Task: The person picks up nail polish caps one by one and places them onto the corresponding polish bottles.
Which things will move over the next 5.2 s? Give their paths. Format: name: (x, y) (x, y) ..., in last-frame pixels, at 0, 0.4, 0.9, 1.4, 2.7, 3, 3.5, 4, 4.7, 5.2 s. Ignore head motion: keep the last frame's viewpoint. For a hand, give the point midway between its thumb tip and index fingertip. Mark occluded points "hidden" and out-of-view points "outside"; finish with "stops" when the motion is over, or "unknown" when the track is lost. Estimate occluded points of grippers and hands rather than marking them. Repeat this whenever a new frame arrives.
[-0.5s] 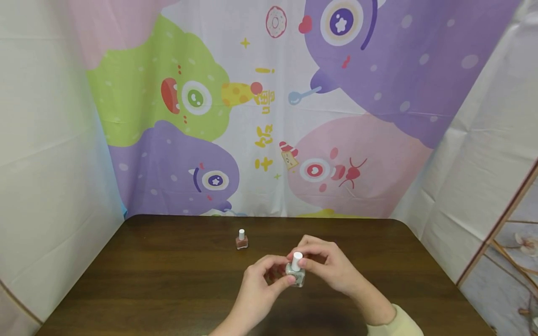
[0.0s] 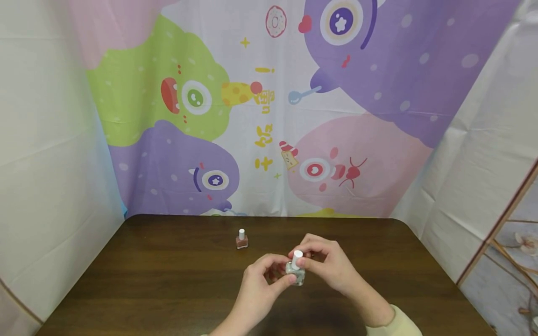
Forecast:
pale grey nail polish bottle: (295, 273) (294, 272) (294, 272) (282, 258) (224, 227) (218, 230) (218, 234) (219, 243) stops
short white cap of the grey polish: (297, 259) (296, 257) (296, 258) (283, 246) (222, 219) (216, 223) (216, 226) (218, 234) stops
left hand: (291, 264) (291, 263) (291, 264) (279, 252) (223, 224) (216, 226) (217, 230) (218, 237) (215, 239) (222, 225)
right hand: (290, 254) (289, 253) (288, 253) (303, 232) (336, 221) (338, 224) (336, 233) (330, 243) (325, 249) (325, 249)

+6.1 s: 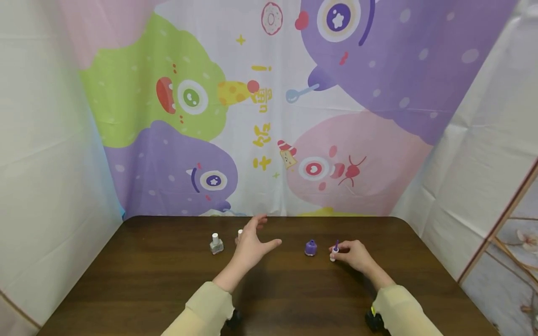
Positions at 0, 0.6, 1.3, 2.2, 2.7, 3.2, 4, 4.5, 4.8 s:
purple nail polish bottle: (311, 248) (311, 248) (311, 248) (311, 248) (311, 249) (308, 250) (302, 257) (298, 252) (296, 248)
tall white cap with purple brush: (334, 254) (333, 254) (333, 253) (333, 254) (333, 253) (332, 253) (333, 250) (335, 244) (335, 239)
left hand: (271, 224) (287, 226) (302, 235) (308, 245) (307, 247) (303, 248) (297, 254) (295, 250) (293, 246)
right hand: (325, 249) (325, 249) (325, 249) (325, 248) (324, 249) (323, 248) (324, 245) (325, 239) (325, 236)

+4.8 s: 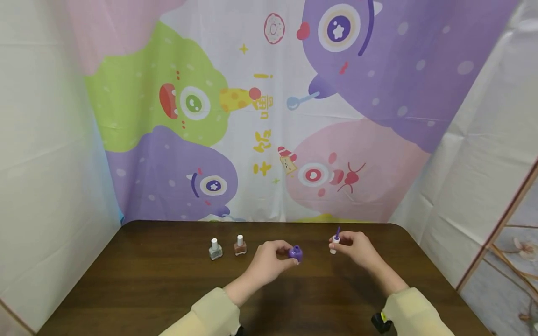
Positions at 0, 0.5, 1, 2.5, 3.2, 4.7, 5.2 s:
purple nail polish bottle: (296, 253) (289, 251) (283, 250) (265, 256) (270, 267) (263, 279) (264, 280)
tall white cap with purple brush: (335, 245) (331, 245) (331, 242) (323, 233) (312, 244) (308, 266) (307, 267)
left hand: (293, 252) (288, 249) (281, 248) (264, 255) (271, 264) (263, 275) (264, 277)
right hand: (325, 241) (321, 241) (321, 238) (316, 228) (307, 241) (298, 262) (298, 263)

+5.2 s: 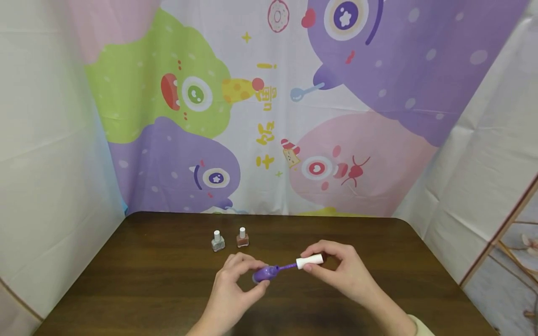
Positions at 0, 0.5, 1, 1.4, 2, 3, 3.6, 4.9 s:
purple nail polish bottle: (266, 273) (266, 275) (267, 276) (269, 277) (273, 277) (276, 279) (282, 277) (290, 276)
tall white cap with purple brush: (309, 261) (308, 262) (306, 263) (304, 265) (301, 268) (298, 269) (299, 263) (302, 259)
right hand: (300, 257) (299, 258) (297, 260) (295, 261) (291, 265) (289, 265) (290, 261) (297, 255)

